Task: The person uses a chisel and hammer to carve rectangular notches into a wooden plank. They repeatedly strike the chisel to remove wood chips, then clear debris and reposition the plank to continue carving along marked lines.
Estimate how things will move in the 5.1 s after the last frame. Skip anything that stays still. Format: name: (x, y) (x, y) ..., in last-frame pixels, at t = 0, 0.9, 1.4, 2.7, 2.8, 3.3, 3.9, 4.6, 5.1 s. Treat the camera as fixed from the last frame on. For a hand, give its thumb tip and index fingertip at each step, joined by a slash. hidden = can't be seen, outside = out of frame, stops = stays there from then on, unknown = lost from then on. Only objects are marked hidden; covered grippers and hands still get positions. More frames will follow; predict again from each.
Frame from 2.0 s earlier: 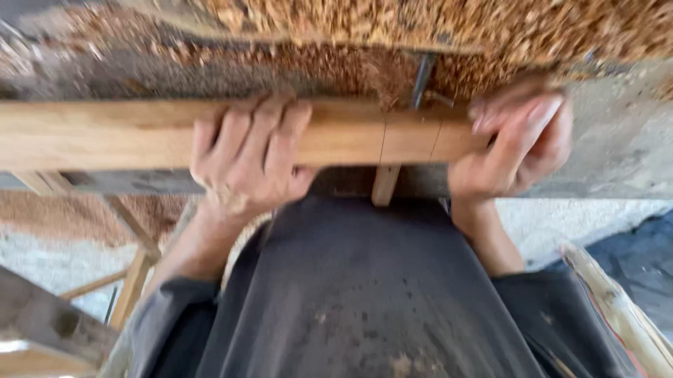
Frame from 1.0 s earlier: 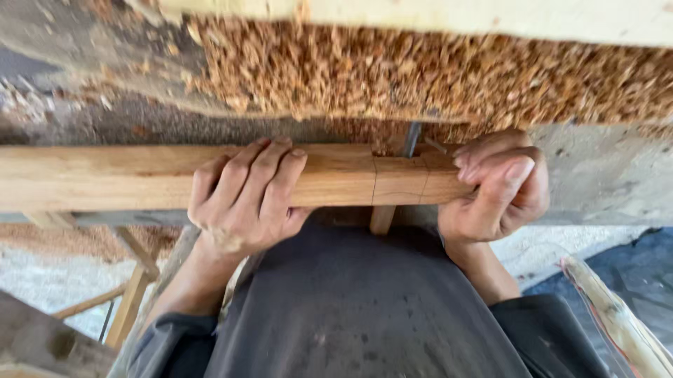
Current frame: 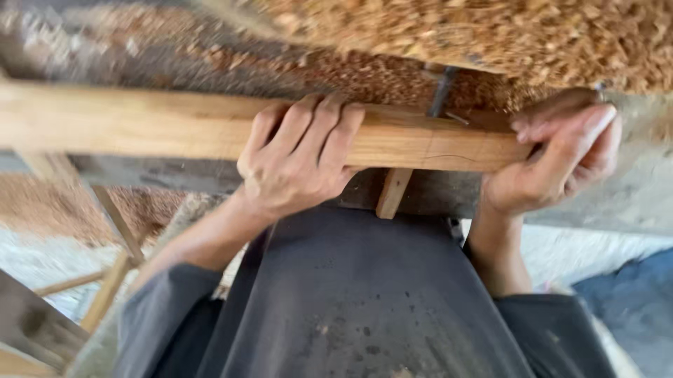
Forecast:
long wooden plank with pencil marks: (226, 128) (279, 183) (374, 189) (357, 156) (356, 158) (356, 152) (427, 189) (355, 162) (352, 153)
left hand: (351, 135)/(350, 92) (246, 218)/(183, 157) (360, 207)/(334, 152) (303, 155)/(294, 114) (305, 157)/(295, 116) (295, 155)/(290, 112) (340, 206)/(318, 146) (305, 155)/(299, 119) (296, 144)/(297, 110)
right hand: (591, 131)/(544, 138) (517, 194)/(554, 172) (433, 201)/(480, 160) (452, 166)/(479, 143) (452, 163)/(480, 142) (448, 166)/(486, 138) (456, 195)/(499, 157) (452, 170)/(478, 146) (454, 175)/(485, 144)

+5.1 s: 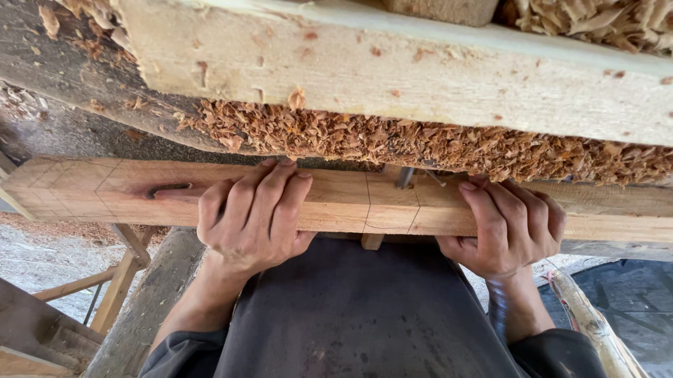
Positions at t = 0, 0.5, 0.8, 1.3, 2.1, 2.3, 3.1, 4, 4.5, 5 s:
long wooden plank with pencil marks: (347, 202) (347, 200) (346, 205) (353, 208) (349, 201) (350, 198) (353, 202) (351, 201) (350, 200) (360, 212)
left hand: (297, 199)/(297, 170) (304, 202)/(296, 169) (295, 203)/(298, 164) (315, 206)/(308, 177) (303, 203)/(305, 171) (306, 202)/(304, 166) (319, 210)/(312, 175) (310, 204)/(310, 172) (313, 199)/(314, 165) (327, 204)/(315, 176)
right hand: (441, 217)/(469, 190) (437, 219)/(474, 180) (440, 220)/(475, 184) (440, 223)/(471, 189) (441, 216)/(473, 188) (443, 212)/(476, 185) (443, 221)/(475, 192) (450, 207)/(478, 186) (456, 213)/(489, 186) (456, 208)/(483, 175)

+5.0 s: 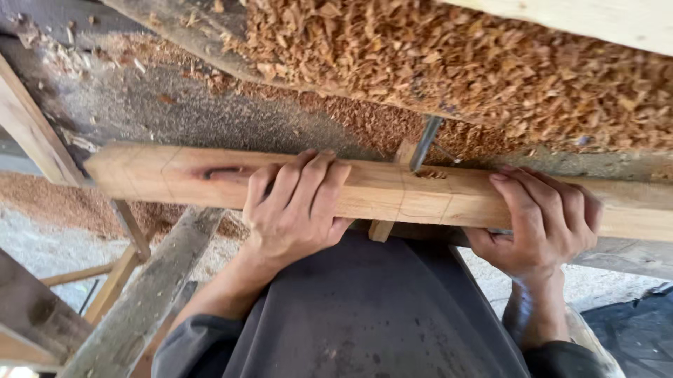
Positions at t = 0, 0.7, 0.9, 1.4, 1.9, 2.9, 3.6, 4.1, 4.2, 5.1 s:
long wooden plank with pencil marks: (376, 191) (374, 182) (374, 182) (377, 178) (393, 177) (384, 193) (372, 163) (383, 172) (371, 144) (380, 160)
left hand: (345, 178)/(337, 147) (333, 175)/(338, 146) (332, 177)/(340, 146) (330, 172)/(341, 139) (356, 167)/(343, 134) (346, 179)/(339, 145) (350, 161)/(332, 131) (357, 152)/(344, 115) (366, 147)/(347, 109) (341, 154)/(333, 119)
right hand: (473, 196)/(501, 163) (477, 197)/(500, 180) (479, 195)/(501, 178) (478, 194)/(506, 174) (487, 198)/(528, 155) (470, 206)/(497, 174) (464, 201)/(500, 161) (468, 198)/(504, 158) (467, 196)/(503, 158) (465, 185)/(510, 163)

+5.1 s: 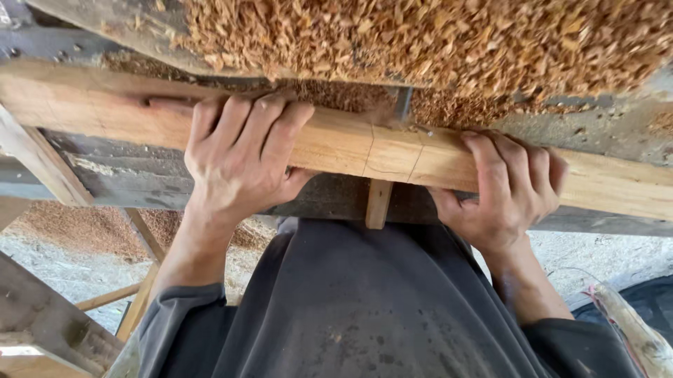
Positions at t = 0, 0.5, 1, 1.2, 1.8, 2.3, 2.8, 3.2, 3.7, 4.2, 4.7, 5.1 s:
long wooden plank with pencil marks: (345, 144) (340, 146) (354, 162) (384, 193) (429, 208) (439, 186) (430, 156) (425, 148) (431, 153) (441, 149) (438, 173) (433, 158)
left hand: (309, 142)/(291, 106) (314, 144)/(287, 103) (331, 171)/(299, 134) (343, 214)/(316, 162) (282, 221)/(238, 183) (310, 187)/(335, 156) (287, 160)/(334, 141) (277, 150)/(329, 133) (279, 151)/(329, 130) (280, 152)/(331, 127) (302, 162)/(338, 141) (305, 164)/(336, 143)
right hand: (435, 162)/(473, 132) (420, 162)/(452, 130) (442, 173)/(471, 142) (452, 201)/(487, 173) (480, 233)/(542, 189) (415, 196)/(454, 153) (419, 176)/(453, 140) (420, 173)/(451, 141) (424, 170)/(454, 140) (432, 159)/(463, 129) (432, 171)/(455, 143) (429, 173)/(456, 148)

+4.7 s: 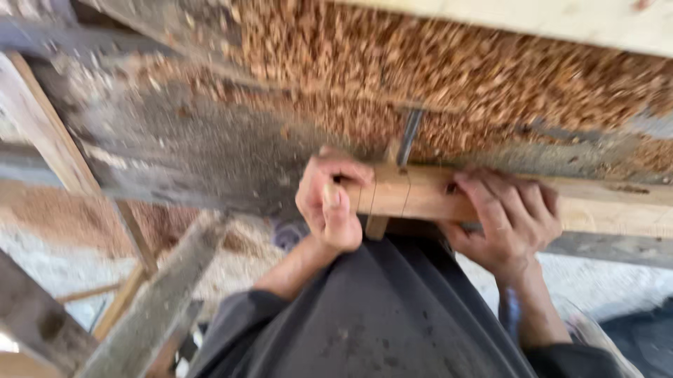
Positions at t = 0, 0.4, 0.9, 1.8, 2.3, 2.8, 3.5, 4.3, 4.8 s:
long wooden plank with pencil marks: (447, 195) (442, 181) (440, 177) (440, 186) (443, 179) (443, 178) (449, 193) (451, 180) (453, 175)
left hand: (331, 180)/(359, 161) (330, 181)/(356, 162) (332, 172)/(357, 153) (340, 182)/(357, 165) (340, 179)/(359, 164) (342, 170)/(362, 157) (341, 172)/(360, 160) (349, 168)/(370, 161) (345, 163)/(369, 156)
right hand: (437, 191)/(460, 168) (434, 192)/(460, 171) (435, 189)/(463, 164) (443, 198)/(463, 168) (441, 192)/(464, 172) (444, 189)/(467, 169) (448, 199)/(475, 169) (452, 196)/(476, 170) (452, 192)/(477, 169)

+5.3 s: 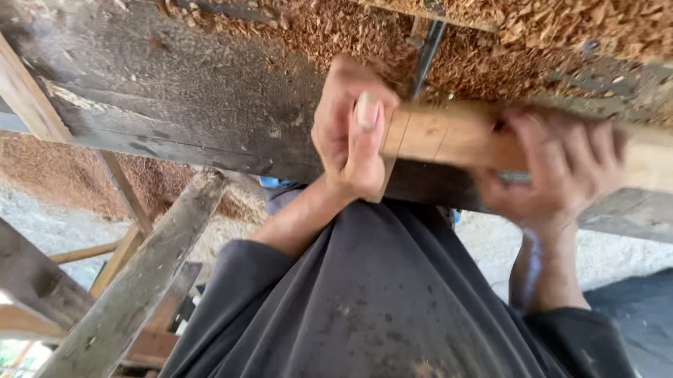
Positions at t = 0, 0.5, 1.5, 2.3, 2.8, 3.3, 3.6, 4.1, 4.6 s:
long wooden plank with pencil marks: (484, 136) (487, 137) (488, 129) (491, 116) (502, 126) (496, 131) (488, 127) (519, 141) (591, 188)
left hand: (369, 118)/(384, 114) (351, 131)/(365, 99) (354, 125)/(365, 97) (356, 95)/(377, 56) (362, 82)/(394, 35) (352, 111)/(362, 87) (328, 119)/(336, 89) (374, 121)/(391, 91) (342, 165)/(347, 164)
right hand: (466, 160)/(506, 125) (473, 156)/(509, 130) (480, 165)/(516, 134) (480, 132)/(518, 96) (487, 125)/(529, 88) (470, 153)/(517, 119) (451, 139)/(501, 111) (487, 153)/(545, 120) (450, 236)/(493, 205)

